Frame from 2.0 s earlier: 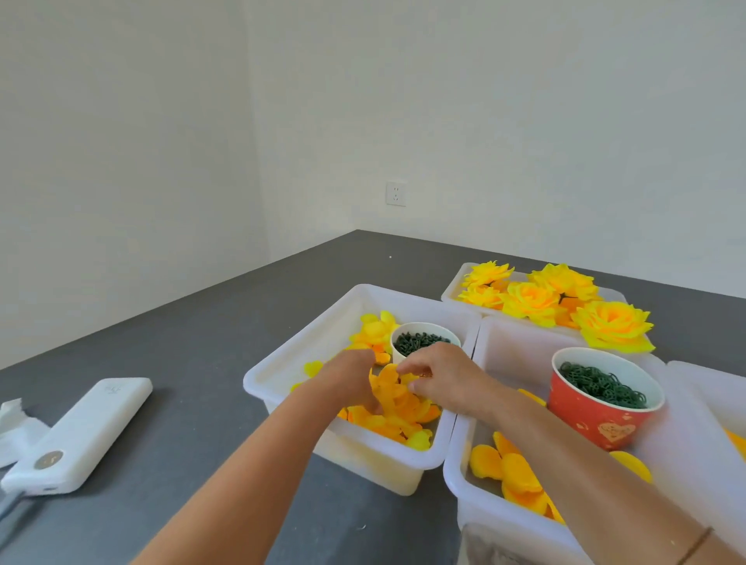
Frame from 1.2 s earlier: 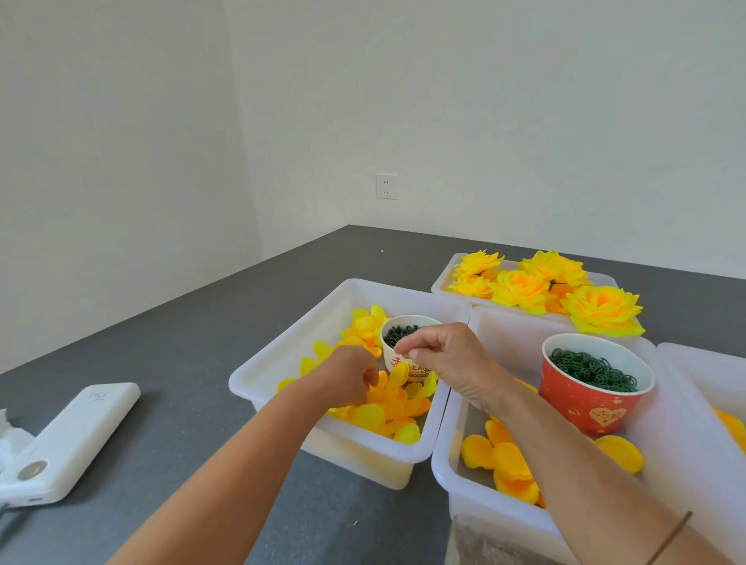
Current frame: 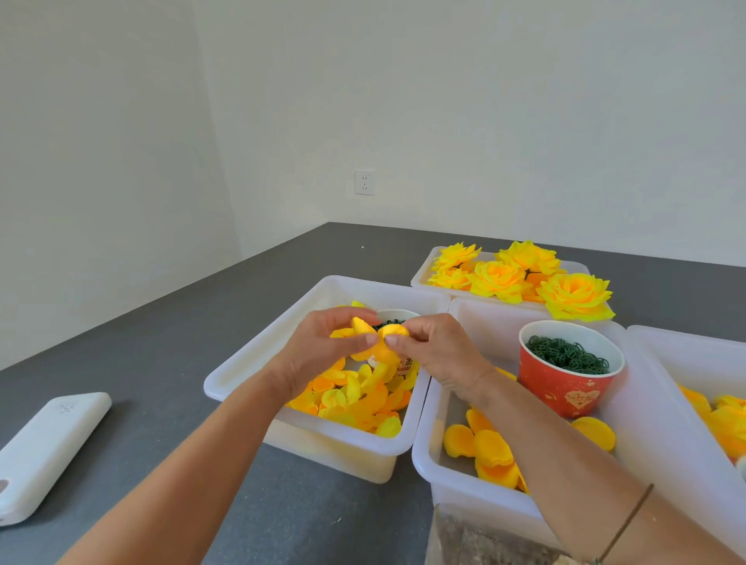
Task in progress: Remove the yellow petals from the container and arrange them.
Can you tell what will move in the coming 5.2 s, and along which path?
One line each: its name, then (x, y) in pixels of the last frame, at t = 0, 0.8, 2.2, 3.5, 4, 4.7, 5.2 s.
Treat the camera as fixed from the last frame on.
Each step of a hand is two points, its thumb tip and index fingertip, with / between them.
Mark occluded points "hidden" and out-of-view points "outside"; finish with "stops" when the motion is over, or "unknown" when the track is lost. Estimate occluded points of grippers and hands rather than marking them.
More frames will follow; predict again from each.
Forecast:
small orange-yellow fabric petal piece: (373, 340) (409, 329) (405, 338) (416, 333) (408, 346) (395, 332) (407, 329)
small lemon-yellow fabric petal piece: hidden hidden hidden hidden hidden (411, 341) (430, 326)
left hand: (377, 341)/(381, 321) (413, 322)/(409, 322) (418, 342)/(413, 327) (415, 321)/(430, 328) (400, 325)/(397, 344) (377, 326)/(396, 323) (394, 327)/(386, 328)
right hand: (384, 336)/(396, 354) (418, 326)/(419, 325) (417, 333)/(423, 331) (423, 322)/(417, 324) (415, 335)/(417, 333) (412, 346)/(420, 342) (408, 334)/(418, 327)

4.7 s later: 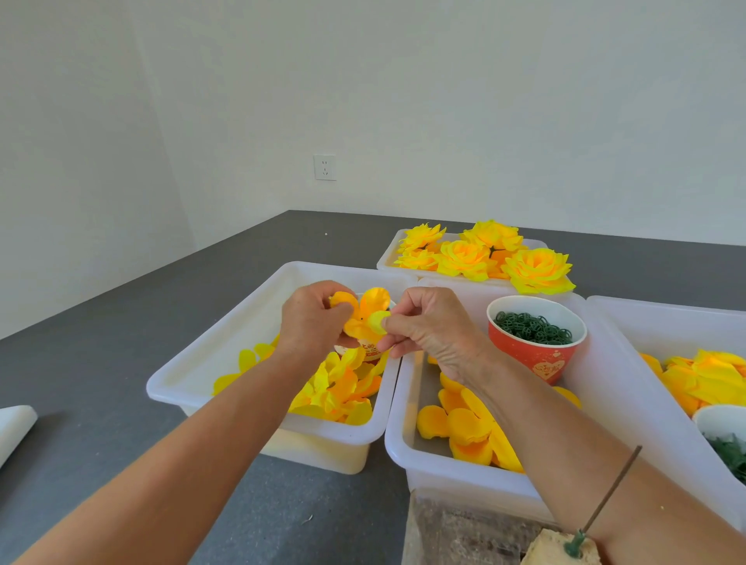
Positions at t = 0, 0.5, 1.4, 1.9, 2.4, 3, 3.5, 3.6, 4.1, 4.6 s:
small orange-yellow fabric petal piece: (362, 315) (375, 311) (333, 318) (322, 350) (313, 350) hidden hidden hidden hidden hidden
small lemon-yellow fabric petal piece: (379, 323) (398, 306) (393, 296) (359, 329) (353, 364) (359, 351) (342, 382) (342, 382) hidden hidden
large golden-yellow fabric petal stack: (478, 424) (478, 424) (478, 424) (478, 424) (478, 424) (478, 424) (478, 424) (478, 424) (476, 388) (484, 355)
left hand: (343, 310)/(362, 305) (361, 309)/(352, 310) (308, 310)/(323, 307) (317, 340)/(314, 344) (298, 318)/(299, 324) (372, 297)/(364, 316) (365, 318)/(366, 325) (378, 304)/(381, 311) (489, 337)/(470, 330) (473, 342)/(464, 330)
right hand: (381, 328)/(389, 323) (376, 315)/(386, 308) (394, 290)/(392, 293) (362, 328)/(357, 317) (348, 348)/(348, 323) (365, 314)/(383, 343) (495, 326)/(489, 325) (497, 360)/(496, 355) (501, 385)/(495, 365) (493, 341)/(495, 334)

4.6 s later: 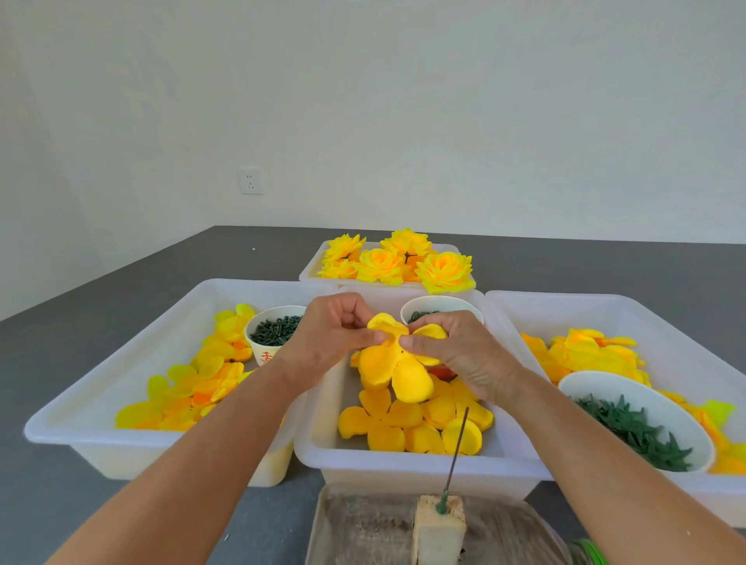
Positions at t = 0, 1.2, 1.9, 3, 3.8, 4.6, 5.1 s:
large golden-yellow fabric petal stack: (399, 353) (389, 358) (393, 357) (385, 346) (397, 375) (407, 375) (405, 336)
left hand: (381, 341)/(370, 331) (390, 335)/(388, 337) (390, 333)/(385, 329) (395, 324)/(380, 336) (398, 339)/(387, 344) (394, 339)/(399, 342) (361, 310)/(366, 313)
right hand: (397, 338)/(399, 332) (405, 334)/(406, 328) (401, 327)/(407, 341) (407, 326)/(402, 336) (401, 338)/(405, 339) (404, 340)/(404, 342) (412, 322)/(410, 304)

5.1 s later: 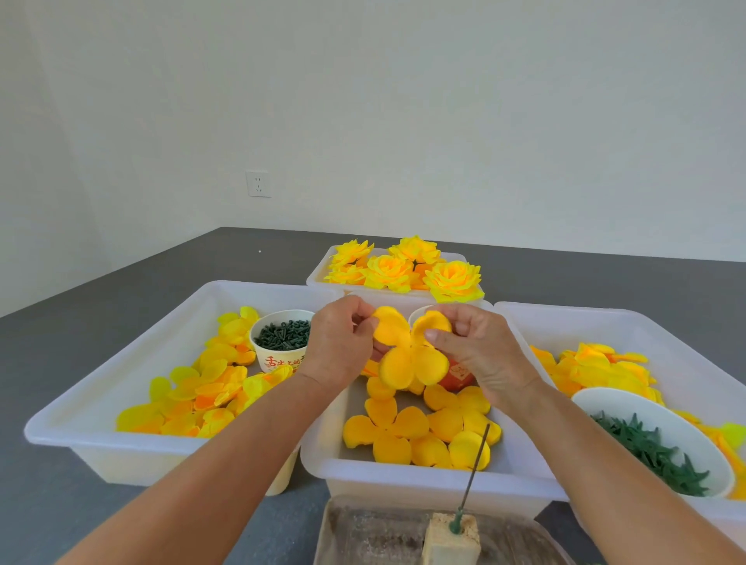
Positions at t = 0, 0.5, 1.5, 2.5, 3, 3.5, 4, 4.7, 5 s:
large golden-yellow fabric petal stack: (413, 345) (415, 375) (418, 363) (421, 364) (401, 360) (412, 380) (409, 363) stops
left hand: (370, 317)/(376, 320) (410, 337)/(406, 348) (411, 323)/(403, 348) (417, 331)/(409, 342) (398, 331)/(401, 342) (398, 349)/(386, 361) (404, 331)/(386, 346) (413, 342)/(410, 333) (413, 340)/(406, 332)
right hand: (422, 331)/(420, 313) (408, 347)/(409, 339) (425, 331)/(422, 332) (425, 324)/(434, 340) (416, 336)/(412, 348) (412, 347)/(429, 356) (420, 327)/(421, 344) (417, 318)/(415, 335) (420, 324)/(405, 332)

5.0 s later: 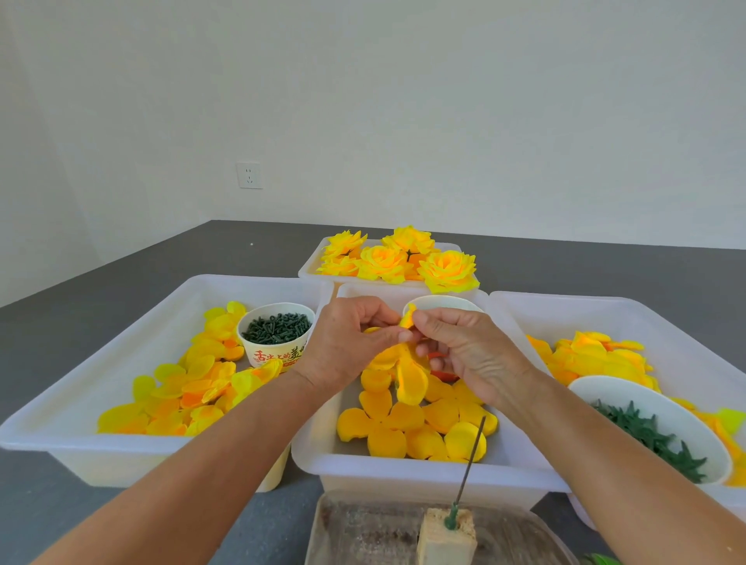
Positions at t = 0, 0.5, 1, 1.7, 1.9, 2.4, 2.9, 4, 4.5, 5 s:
large golden-yellow fabric petal stack: (407, 353) (402, 351) (412, 362) (474, 322) (460, 331) (428, 355) (411, 339) (407, 356) (404, 353) (395, 341)
large golden-yellow fabric petal piece: hidden hidden hidden (402, 345) (405, 389) (394, 399) stops
left hand: (407, 331)/(399, 323) (407, 332)/(399, 324) (398, 321)/(395, 340) (364, 325)/(364, 334) (385, 351)/(375, 359) (448, 388)/(424, 329) (380, 320)/(372, 332) (405, 330)/(402, 318) (405, 331)/(397, 306) (414, 337)/(412, 329)
right hand: (413, 315)/(399, 323) (413, 317)/(401, 328) (408, 340)/(412, 351) (500, 285)/(506, 320) (482, 291)/(495, 321) (431, 319)/(449, 346) (427, 315)/(436, 303) (410, 323)/(428, 345) (414, 321)/(426, 343) (407, 318)/(399, 343)

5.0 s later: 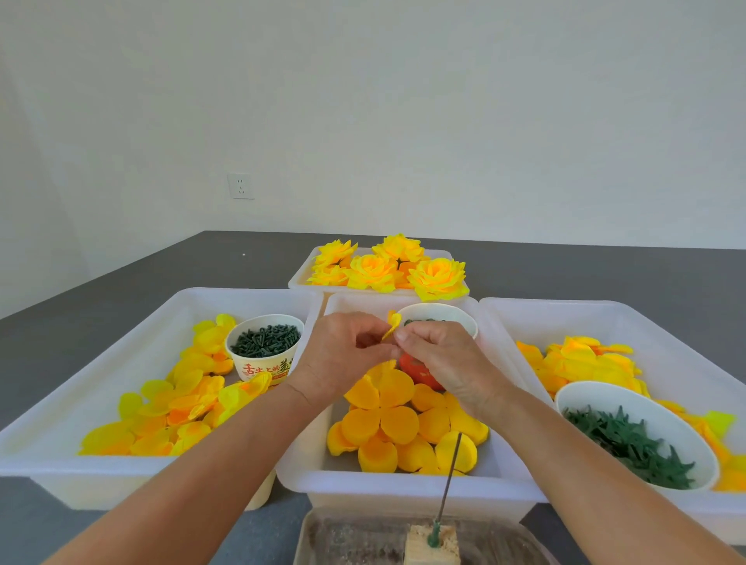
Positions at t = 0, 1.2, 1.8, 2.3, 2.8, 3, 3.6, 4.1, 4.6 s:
large golden-yellow fabric petal stack: (382, 352) (396, 369) (396, 357) (431, 354) (379, 326) (369, 322) (387, 341) (395, 349) (410, 364)
large lemon-yellow fabric petal piece: hidden hidden hidden (441, 331) (437, 338) (435, 343) (403, 425) stops
left hand: (401, 348)/(399, 339) (378, 326)/(390, 337) (381, 335)/(383, 323) (401, 356)/(405, 355) (351, 314)/(351, 315) (339, 306)/(344, 307) (366, 318)/(367, 319) (376, 327)/(370, 320) (396, 349)/(391, 339)
right hand: (394, 328)/(386, 354) (398, 333)/(394, 332) (404, 320)/(402, 334) (452, 329)/(463, 328) (434, 327)/(445, 321) (434, 322)/(444, 326) (398, 323)/(387, 332) (405, 320)/(400, 334) (395, 329)/(423, 354)

